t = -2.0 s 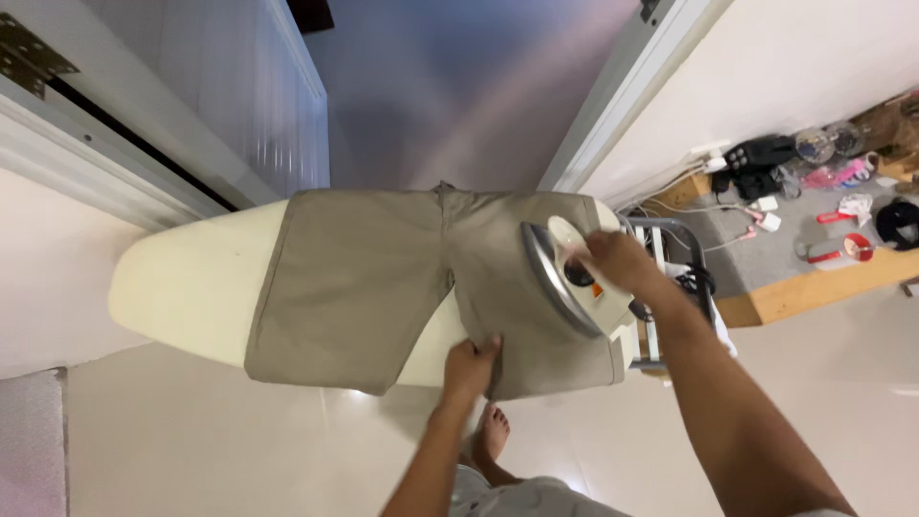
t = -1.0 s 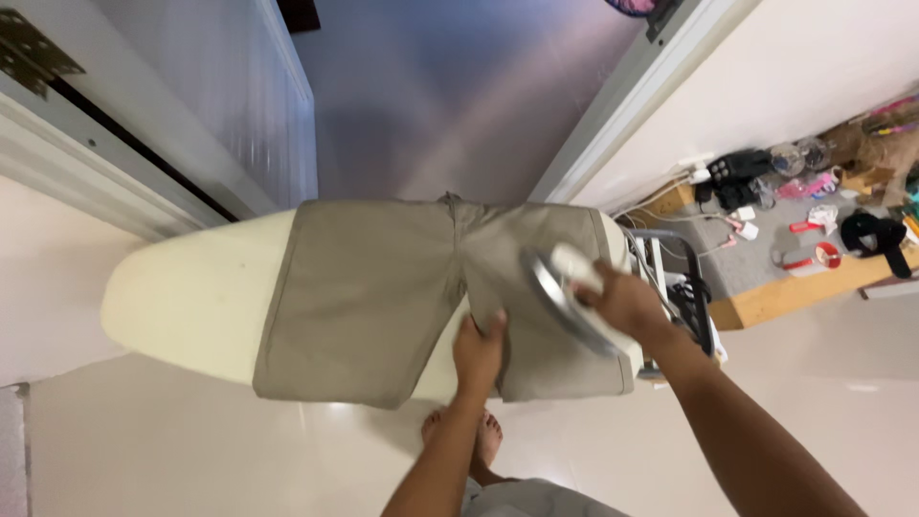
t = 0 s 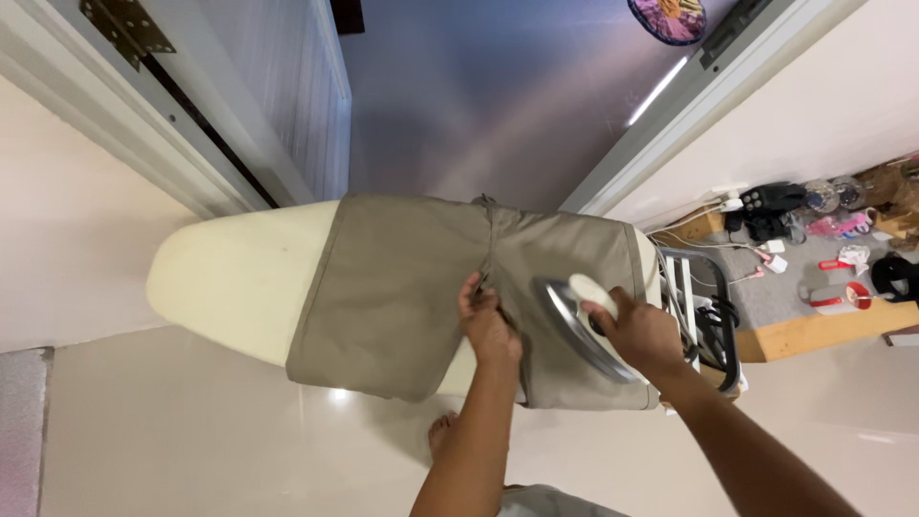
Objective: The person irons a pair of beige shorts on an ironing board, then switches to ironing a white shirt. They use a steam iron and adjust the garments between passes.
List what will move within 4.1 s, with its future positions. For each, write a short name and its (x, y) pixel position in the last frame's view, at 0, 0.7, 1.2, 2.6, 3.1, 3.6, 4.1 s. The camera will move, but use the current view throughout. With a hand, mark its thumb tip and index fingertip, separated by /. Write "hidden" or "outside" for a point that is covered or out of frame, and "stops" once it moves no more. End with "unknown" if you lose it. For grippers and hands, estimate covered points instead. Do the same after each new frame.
white steam iron: (595, 327) (545, 304) (554, 336) (541, 295) (571, 347) (570, 270) (624, 232)
left hand: (490, 290)/(476, 276) (447, 286)/(447, 272) (438, 277)/(435, 266) (493, 348)/(479, 358) (517, 392)/(500, 398) (517, 381)/(502, 380) (541, 342)/(510, 310)
right hand: (587, 309)/(612, 303) (533, 304)/(554, 287) (541, 339)/(544, 307) (516, 295)/(525, 261) (558, 359)/(554, 318) (552, 276)/(564, 246) (609, 222)/(633, 209)

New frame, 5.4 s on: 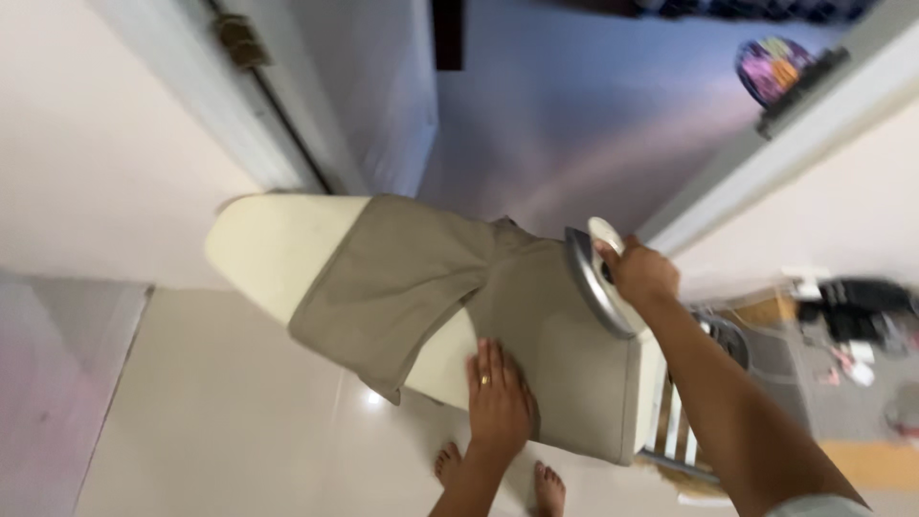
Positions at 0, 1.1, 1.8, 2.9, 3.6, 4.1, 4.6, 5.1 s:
white steam iron: (606, 277) (694, 386) (691, 383) (694, 379) (693, 378) (694, 377) stops
left hand: (527, 383)/(503, 345) (543, 365)/(524, 323) stops
right hand: (598, 247)/(627, 252) (708, 361)/(717, 369) (684, 360)/(713, 370) (677, 382)/(710, 365) (680, 386)/(709, 353) (689, 384)/(710, 348) (686, 375)/(717, 365) (681, 385)/(717, 357)

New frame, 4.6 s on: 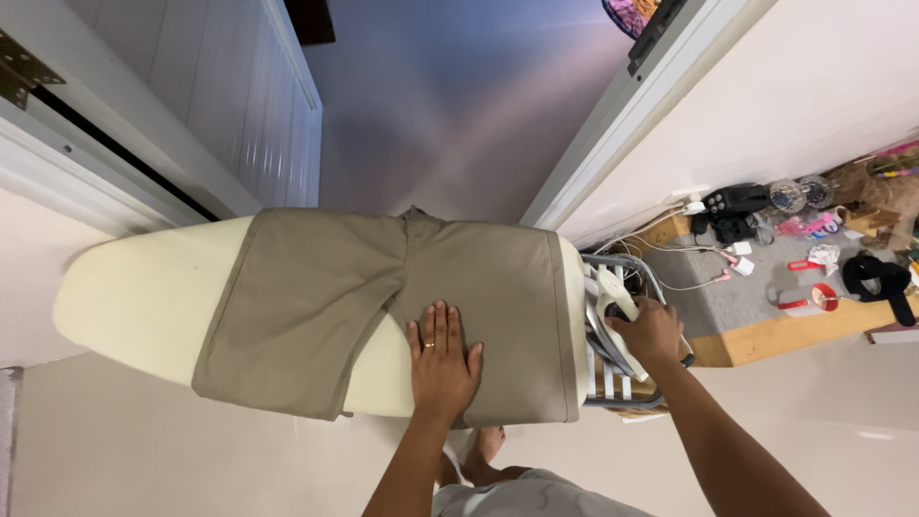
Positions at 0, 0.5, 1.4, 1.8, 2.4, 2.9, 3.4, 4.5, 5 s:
white steam iron: (619, 320) (621, 321) (623, 321) (626, 322) (626, 319) (619, 317) (510, 350) (628, 320) (627, 330)
beige shorts: (393, 296) (393, 296) (393, 296) (393, 296) (393, 296) (393, 296) (407, 297) (407, 290) (401, 321)
left hand: (479, 346)/(451, 308) (479, 346)/(451, 309) (480, 345)/(453, 309) (482, 346)/(456, 309) (480, 346)/(454, 308) (465, 371)/(440, 330) (439, 367)/(435, 384) (384, 350)/(382, 355) (248, 280)/(227, 289)
right hand: (608, 324)/(634, 308) (605, 334)/(632, 300) (610, 328)/(634, 308) (615, 324)/(633, 305) (612, 320)/(639, 312) (604, 294)/(625, 279) (504, 337)/(522, 306) (614, 284)/(646, 286) (580, 292)/(600, 282)

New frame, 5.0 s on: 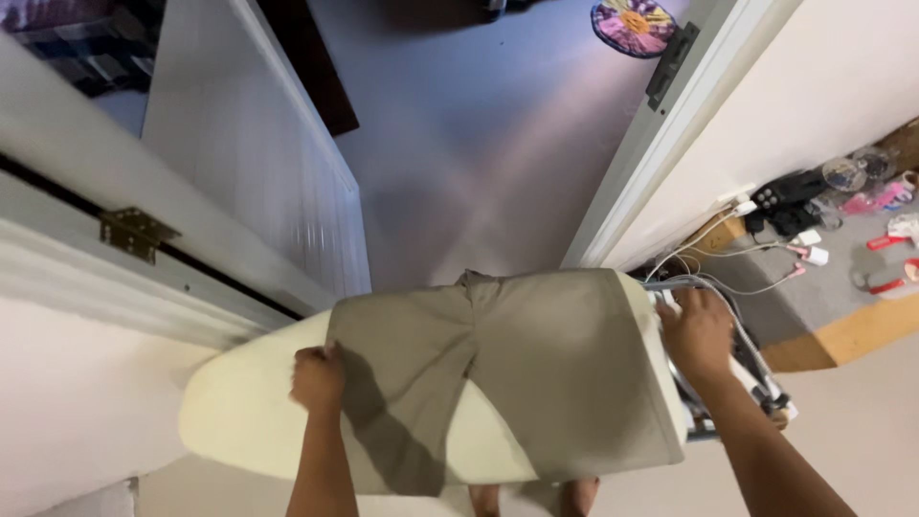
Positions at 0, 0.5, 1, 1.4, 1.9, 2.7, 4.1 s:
white steam iron: (725, 366) (725, 366) (725, 366) (728, 358) (723, 296) (348, 325) (428, 292)
beige shorts: (477, 362) (480, 347) (460, 310) (474, 307) (448, 299) (468, 333) (441, 317)
left hand: (334, 344)/(316, 354) (318, 279)/(321, 282) (319, 318)/(296, 312) (302, 418)/(302, 426) (281, 425)/(279, 430) (303, 425)/(304, 437) (300, 430)/(303, 431)
right hand: (654, 311)/(674, 297) (635, 274)/(649, 273) (613, 304)/(631, 281) (733, 367)/(761, 338) (741, 288)/(756, 252) (354, 317)/(379, 291) (415, 292)/(437, 264)

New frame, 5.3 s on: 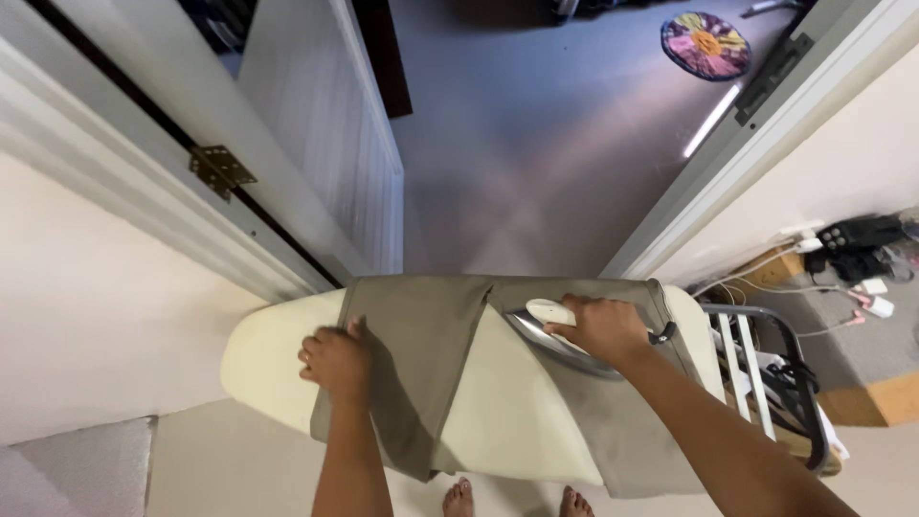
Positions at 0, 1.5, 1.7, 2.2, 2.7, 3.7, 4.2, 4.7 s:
white steam iron: (577, 332) (580, 339) (575, 345) (597, 345) (597, 345) (597, 345) (597, 345) (547, 325)
beige shorts: (485, 302) (469, 295) (461, 299) (470, 290) (467, 297) (458, 309) (459, 320) (456, 334)
left hand: (360, 319)/(335, 333) (396, 363)/(398, 347) (388, 350)/(377, 339) (330, 288)/(328, 290) (336, 291)/(334, 297) (398, 410)/(400, 391) (379, 454)/(382, 407) (367, 461)/(358, 409)
right hand: (544, 329)/(565, 304) (547, 350)/(560, 319) (531, 347)/(540, 323) (472, 317)/(475, 320) (465, 327)/(450, 331) (465, 345)/(467, 358) (500, 350)/(500, 343) (539, 322)/(546, 295)

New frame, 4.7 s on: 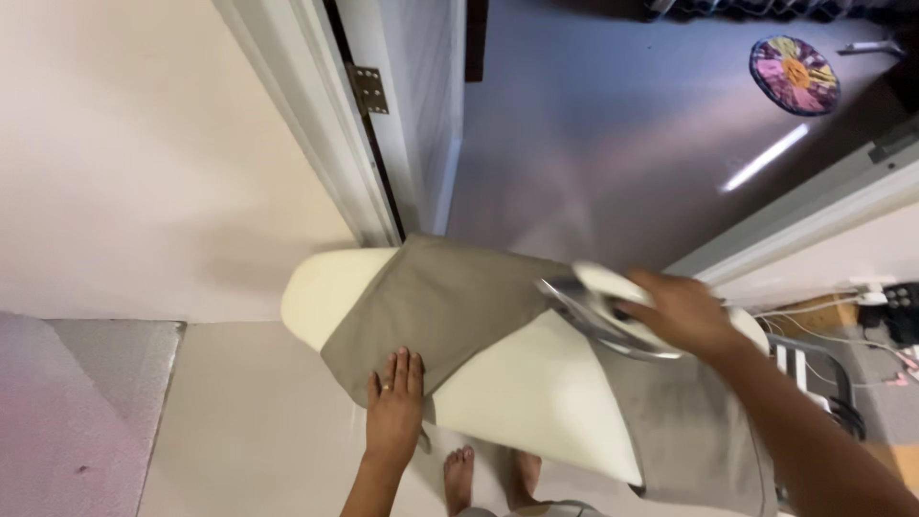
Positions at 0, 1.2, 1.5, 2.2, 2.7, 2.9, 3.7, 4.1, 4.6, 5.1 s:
white steam iron: (620, 313) (459, 341) (504, 307) (436, 310) (423, 327) (510, 294) (454, 338) (410, 350) (441, 299) (538, 243)
beige shorts: (543, 302) (543, 302) (543, 302) (535, 309) (522, 300) (483, 323) (528, 300) (528, 299) (538, 302) (534, 295)
left hand: (413, 408)/(411, 358) (400, 437)/(400, 410) (374, 438)/(377, 401) (352, 312)/(351, 318) (347, 313)/(349, 321) (346, 314)/(346, 323) (338, 337)/(330, 347) (325, 340)/(329, 352) (331, 344)/(333, 352) (330, 339)/(328, 341)
right hand: (616, 309)/(625, 284) (469, 330)/(472, 320) (494, 297)/(509, 285) (427, 302)/(434, 281) (415, 313)/(434, 295) (487, 279)/(507, 270) (442, 333)/(460, 319) (403, 342)/(418, 326) (420, 284)/(443, 273) (505, 231)/(528, 220)

